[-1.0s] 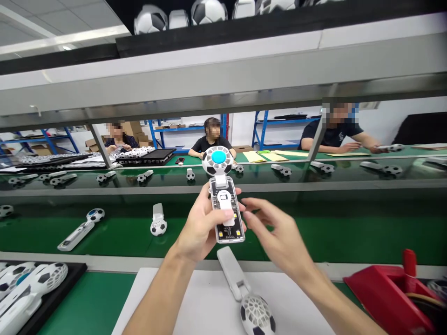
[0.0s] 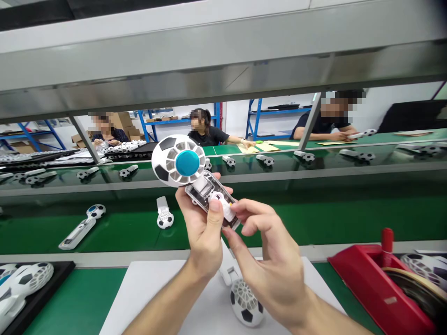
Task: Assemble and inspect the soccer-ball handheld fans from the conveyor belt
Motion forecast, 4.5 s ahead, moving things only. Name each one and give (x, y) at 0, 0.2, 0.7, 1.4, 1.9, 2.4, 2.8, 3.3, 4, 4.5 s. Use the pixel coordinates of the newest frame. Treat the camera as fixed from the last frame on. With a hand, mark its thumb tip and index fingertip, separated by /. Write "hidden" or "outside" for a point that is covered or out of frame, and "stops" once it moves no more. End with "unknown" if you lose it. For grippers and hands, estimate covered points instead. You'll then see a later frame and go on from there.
soccer-ball handheld fan: (199, 181) (201, 182) (198, 182) (198, 182) (215, 179) (229, 182) (227, 180) (210, 179) (224, 181) (222, 181)
left hand: (216, 197)/(204, 185) (218, 199)/(205, 186) (216, 199)/(201, 187) (217, 200)/(202, 187) (231, 205)/(215, 187) (240, 210)/(226, 187) (240, 208)/(226, 188) (225, 195)/(211, 177) (237, 208)/(223, 185) (236, 204)/(223, 185)
right hand: (233, 230)/(242, 239) (235, 228)/(247, 237) (234, 228)/(245, 236) (239, 224)/(241, 222) (244, 214)/(238, 217) (245, 214)/(243, 222) (245, 213)/(246, 225) (243, 214)/(239, 217) (246, 216)/(246, 225) (247, 217)/(252, 228)

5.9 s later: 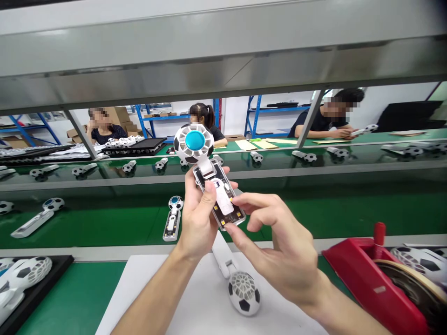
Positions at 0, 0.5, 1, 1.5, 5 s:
soccer-ball handheld fan: (208, 177) (208, 175) (210, 174) (219, 181) (280, 176)
left hand: (213, 177)/(211, 167) (214, 179)/(210, 167) (220, 180)/(212, 166) (240, 208)/(233, 171) (108, 281)/(114, 262)
right hand: (234, 222)/(251, 236) (238, 224)/(258, 247) (244, 226)/(263, 258) (248, 235)/(279, 266) (285, 160)/(290, 165)

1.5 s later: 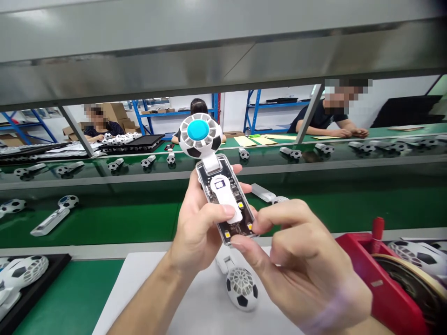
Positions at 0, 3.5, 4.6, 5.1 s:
soccer-ball handheld fan: (214, 177) (279, 171) (288, 148) (204, 202)
soccer-ball handheld fan: (137, 218) (137, 218) (227, 166) (163, 159)
left hand: (237, 205)/(230, 166) (104, 279)/(111, 260) (229, 176)/(226, 168) (204, 163)/(202, 171)
right hand: (246, 232)/(277, 264) (284, 155)/(289, 160) (298, 170)/(278, 137) (207, 206)/(194, 204)

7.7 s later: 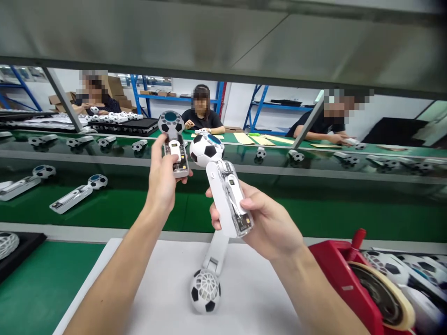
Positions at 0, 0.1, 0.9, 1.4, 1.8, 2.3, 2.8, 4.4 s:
soccer-ball handheld fan: (222, 184) (230, 183) hidden (308, 155) (291, 161) hidden (298, 160) hidden
soccer-ball handheld fan: (174, 144) (177, 140) (197, 129) (210, 140) (211, 145) (213, 150) (215, 153) (190, 185)
left hand: (179, 153)/(168, 133) (179, 155)/(163, 134) (206, 169)/(187, 137) (216, 178)/(198, 140) (230, 183)/(201, 137) (229, 171)/(206, 140) (230, 171)/(210, 142) (205, 185)/(198, 181)
right hand: (239, 202)/(217, 183) (243, 200)/(221, 187) (251, 193)/(254, 164) (256, 193)/(255, 157) (257, 191)/(256, 148) (256, 184)/(252, 150) (259, 183)/(253, 149) unknown

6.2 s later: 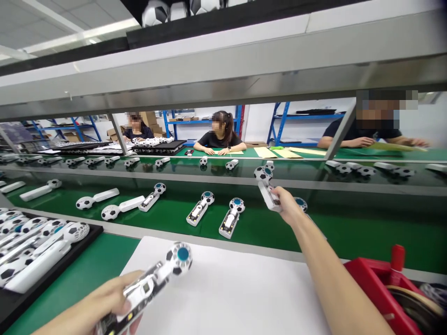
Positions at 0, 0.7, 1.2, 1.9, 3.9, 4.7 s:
soccer-ball handheld fan: (148, 288) (183, 151) (184, 148) (196, 161) hidden (220, 204)
soccer-ball handheld fan: (268, 189) hidden (218, 142) (202, 136) (268, 168) (260, 209)
left hand: (136, 296)/(160, 280) (201, 177)/(203, 149) (208, 183)/(189, 139) (217, 183)/(218, 164) unknown
right hand: (266, 187)/(263, 194) (278, 165)/(266, 154) (245, 177)/(249, 152) (248, 175)/(260, 144) (258, 173)/(265, 172) (266, 200)/(272, 198)

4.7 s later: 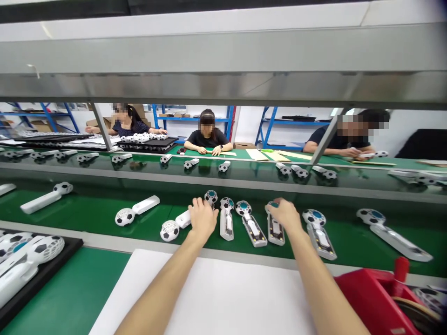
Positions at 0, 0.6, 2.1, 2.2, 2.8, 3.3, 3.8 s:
soccer-ball handheld fan: (275, 222) (279, 206) (271, 180) (271, 181) (272, 183) stops
soccer-ball handheld fan: (208, 205) (222, 208) (219, 164) (220, 166) (222, 171) stops
left hand: (216, 210)/(208, 206) (224, 219)/(219, 210) (232, 188)/(216, 155) (234, 188)/(219, 156) (243, 196)/(231, 164) (239, 186)/(234, 165) (237, 185)/(231, 163)
right hand: (266, 205)/(271, 203) (268, 201)/(268, 204) (266, 204)/(260, 169) (266, 205)/(260, 170) (264, 205)/(263, 164) (268, 197)/(261, 164) (268, 196)/(261, 164)

